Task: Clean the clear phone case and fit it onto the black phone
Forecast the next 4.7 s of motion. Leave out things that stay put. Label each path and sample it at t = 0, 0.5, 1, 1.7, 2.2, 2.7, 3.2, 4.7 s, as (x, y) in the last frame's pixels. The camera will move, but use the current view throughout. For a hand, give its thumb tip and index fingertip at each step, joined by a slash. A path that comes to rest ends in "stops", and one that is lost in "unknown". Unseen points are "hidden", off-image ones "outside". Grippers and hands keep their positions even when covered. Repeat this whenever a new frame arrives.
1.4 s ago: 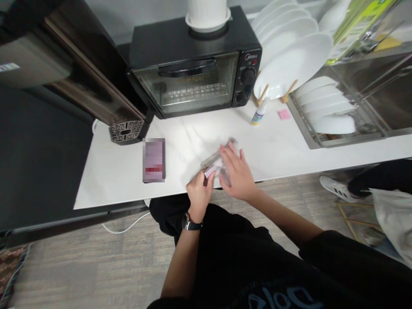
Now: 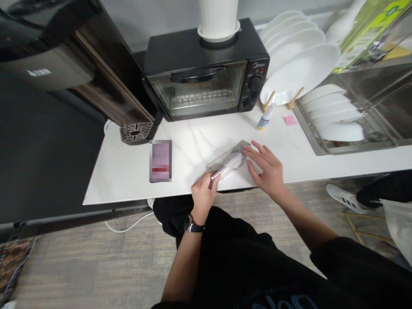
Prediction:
thin white cleaning wipe: (236, 159) (236, 160) (232, 160) (232, 161) (225, 168) (230, 174) (237, 159) (226, 168)
right hand: (249, 163)/(240, 153) (246, 159)/(240, 150) (246, 159)/(239, 155) (233, 146)/(233, 147) (230, 162)/(222, 156) (231, 164)/(217, 151) (234, 142)/(225, 133) (226, 170)/(220, 168)

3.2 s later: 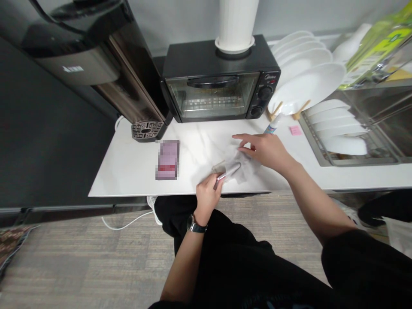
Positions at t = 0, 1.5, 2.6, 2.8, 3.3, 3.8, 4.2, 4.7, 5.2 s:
pink-backed phone with black screen: (230, 171) (229, 171) (229, 173) (229, 173) (229, 173) (232, 169) (230, 166) (236, 159) (236, 158)
thin white cleaning wipe: (243, 162) (232, 170) (225, 176) (224, 176) (227, 175) (218, 180) (219, 178) (227, 166) (235, 154)
left hand: (223, 178)/(222, 177) (223, 178)/(221, 177) (218, 180)/(218, 173) (218, 181)/(219, 170) (219, 180)/(223, 175) (219, 178)/(216, 171) (219, 178)/(213, 169) (227, 170)/(217, 154) (236, 163)/(227, 148)
right hand: (241, 146)/(233, 136) (233, 171)/(227, 170) (224, 178)/(226, 173) (222, 178)/(227, 172) (224, 182)/(224, 168) (220, 176)/(223, 172) (216, 172)/(220, 171) (232, 163)/(231, 163) (246, 148)/(240, 156)

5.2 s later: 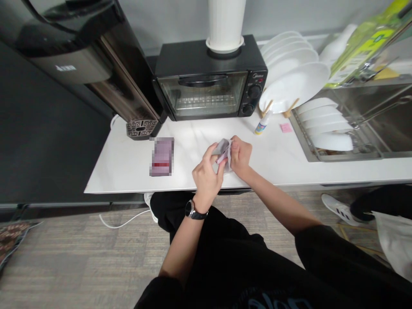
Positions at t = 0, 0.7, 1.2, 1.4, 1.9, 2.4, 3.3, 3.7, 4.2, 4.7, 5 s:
pink-backed phone with black screen: (225, 154) (225, 156) (233, 154) (233, 155) (233, 152) (235, 153) (237, 162) (234, 162) (238, 165) stops
thin white cleaning wipe: (224, 150) (219, 151) (223, 158) (220, 162) (228, 148) (226, 151) (245, 153) (228, 166) (235, 164) (250, 149) (249, 150)
left hand: (226, 159)/(216, 145) (225, 166)/(220, 162) (227, 165)/(223, 169) (227, 165)/(223, 170) (229, 164)/(225, 163) (231, 164)/(226, 166) (225, 170)/(224, 172) (225, 172)/(225, 176) (222, 176)/(228, 176) (224, 173)/(223, 178) (223, 173)/(224, 178)
right hand: (233, 144)/(230, 152) (223, 145)/(222, 151) (213, 155)/(220, 155) (216, 155)/(224, 154) (231, 147)/(229, 150) (220, 151)/(227, 153) (227, 163)/(226, 159) (223, 172)/(219, 159) (232, 181)/(226, 159) (225, 174)/(224, 158) (224, 168)/(221, 156)

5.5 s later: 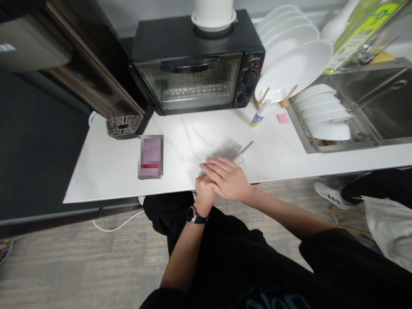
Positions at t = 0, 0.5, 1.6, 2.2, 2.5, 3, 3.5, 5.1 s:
pink-backed phone with black screen: (232, 160) (236, 157) (231, 157) (227, 154) (231, 148) (237, 142) (237, 148) hidden
thin white cleaning wipe: (224, 166) (231, 159) (222, 165) (223, 161) (230, 153) (240, 139) (249, 127) (233, 146)
left hand: (218, 171)/(219, 180) (220, 169)/(220, 176) (219, 168)/(220, 172) (223, 156)/(225, 160) (224, 159)/(227, 152) (227, 156)/(229, 160) (237, 159)/(234, 148) unknown
right hand: (215, 170)/(208, 157) (222, 159)/(214, 148) (220, 162)/(209, 149) (230, 146)/(218, 150) (233, 136)/(228, 147) (219, 164)/(224, 154) (265, 115)/(239, 121) (216, 170)/(210, 144)

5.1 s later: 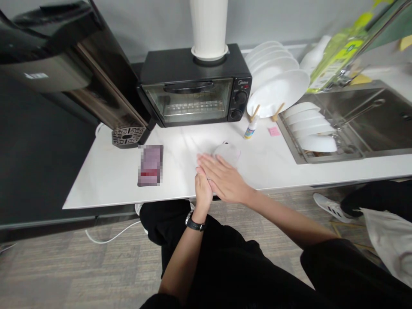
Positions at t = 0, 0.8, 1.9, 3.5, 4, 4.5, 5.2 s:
pink-backed phone with black screen: hidden (224, 164) (226, 165) (224, 171) (215, 170) (220, 171) (216, 172)
thin white cleaning wipe: (225, 157) (225, 163) (225, 167) (232, 158) (252, 147) (229, 162) (214, 173)
right hand: (210, 178)/(204, 154) (214, 175)/(211, 148) (212, 179)/(211, 153) (214, 179)/(211, 154) (269, 144)/(258, 130) (217, 170)/(213, 155) (202, 193)/(201, 163)

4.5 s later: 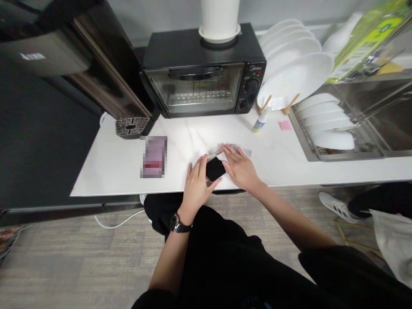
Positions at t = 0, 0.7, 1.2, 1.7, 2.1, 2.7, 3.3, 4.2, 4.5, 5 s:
thin white cleaning wipe: (235, 156) (219, 167) (219, 163) (217, 165) (227, 157) (218, 166) (233, 161) (220, 165) (226, 162) (232, 163)
left hand: (221, 179)/(210, 154) (219, 179)/(194, 152) (214, 179)/(192, 153) (213, 181)/(193, 153) (215, 181)/(192, 152) (207, 179)/(192, 153) (215, 181)/(195, 154) (209, 178)/(201, 153) (218, 181)/(197, 152) (219, 181)/(197, 152)
right hand: (221, 164)/(218, 148) (206, 187)/(205, 156) (203, 182)/(207, 152) (207, 175)/(206, 153) (211, 169)/(212, 152) (205, 178)/(202, 158) (217, 173)/(214, 154) (205, 178)/(202, 156) (227, 180)/(222, 161) (231, 175)/(230, 154)

